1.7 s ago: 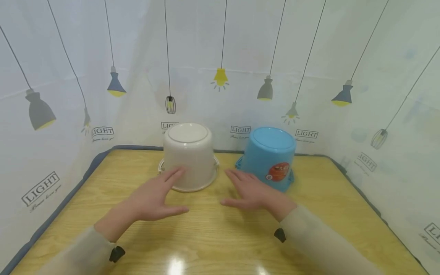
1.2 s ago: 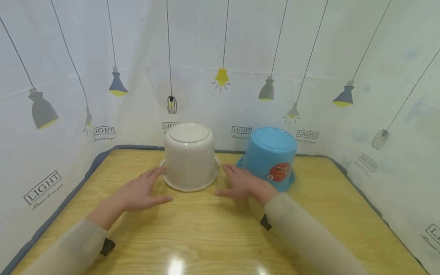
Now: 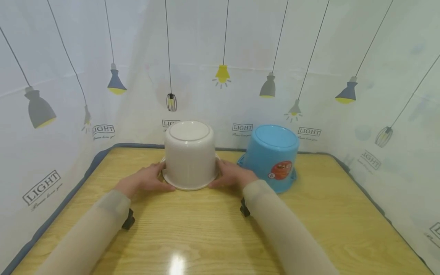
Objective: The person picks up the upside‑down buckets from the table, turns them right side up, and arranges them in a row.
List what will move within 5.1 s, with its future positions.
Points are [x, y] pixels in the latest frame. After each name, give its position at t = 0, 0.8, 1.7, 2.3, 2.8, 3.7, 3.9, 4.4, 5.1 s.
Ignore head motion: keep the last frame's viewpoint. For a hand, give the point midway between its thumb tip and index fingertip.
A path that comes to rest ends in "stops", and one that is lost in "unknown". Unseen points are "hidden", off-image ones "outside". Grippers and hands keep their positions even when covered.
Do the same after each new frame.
white plastic bucket: [190, 155] [188, 150] [186, 142] [184, 134] [185, 136] [182, 140] stops
left hand: [175, 172] [171, 168] [165, 162] [162, 155] [159, 149] [155, 140] [155, 138] [153, 141] [155, 137]
right hand: [211, 168] [211, 164] [212, 160] [213, 157] [216, 152] [216, 141] [216, 141] [217, 140] [218, 133]

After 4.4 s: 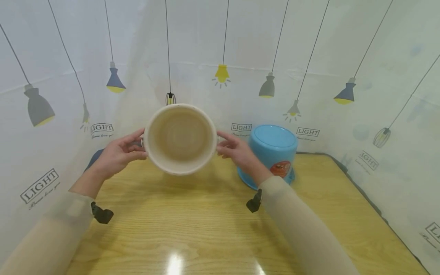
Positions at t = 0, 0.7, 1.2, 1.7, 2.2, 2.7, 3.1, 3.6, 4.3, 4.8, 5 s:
left hand: [152, 140] [154, 136] [155, 130] [157, 130] [157, 130] [152, 131] [144, 132] [172, 145] [222, 186] [238, 189] [241, 187]
right hand: [216, 140] [217, 132] [218, 128] [216, 128] [217, 128] [220, 127] [222, 130] [226, 150] [249, 191] [270, 198] [280, 195]

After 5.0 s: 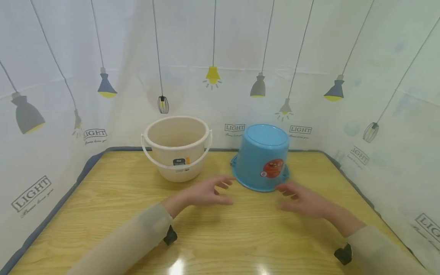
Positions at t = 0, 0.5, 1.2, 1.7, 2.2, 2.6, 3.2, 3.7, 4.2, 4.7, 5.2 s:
blue plastic bucket: [262, 157] [262, 157] [262, 157] [262, 157] [263, 155] [264, 153] [265, 149] [266, 147] [266, 141] [266, 141] [267, 149]
left hand: [234, 186] [235, 173] [237, 170] [239, 169] [239, 167] [240, 164] [242, 161] [241, 158] [239, 155] stops
right hand: [273, 193] [283, 181] [279, 177] [274, 176] [276, 174] [278, 174] [281, 170] [282, 166] [284, 161] [289, 157] [290, 158]

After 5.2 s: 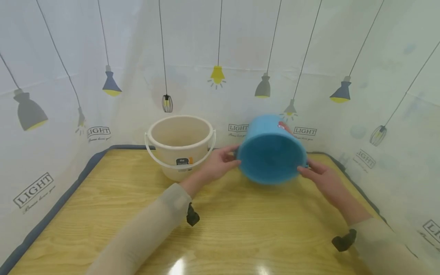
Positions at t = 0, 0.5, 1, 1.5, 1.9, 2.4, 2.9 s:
left hand: [243, 152] [241, 151] [240, 151] [241, 148] [242, 142] [241, 136] [240, 134]
right hand: [294, 160] [295, 160] [299, 159] [300, 157] [300, 149] [298, 141] [294, 137]

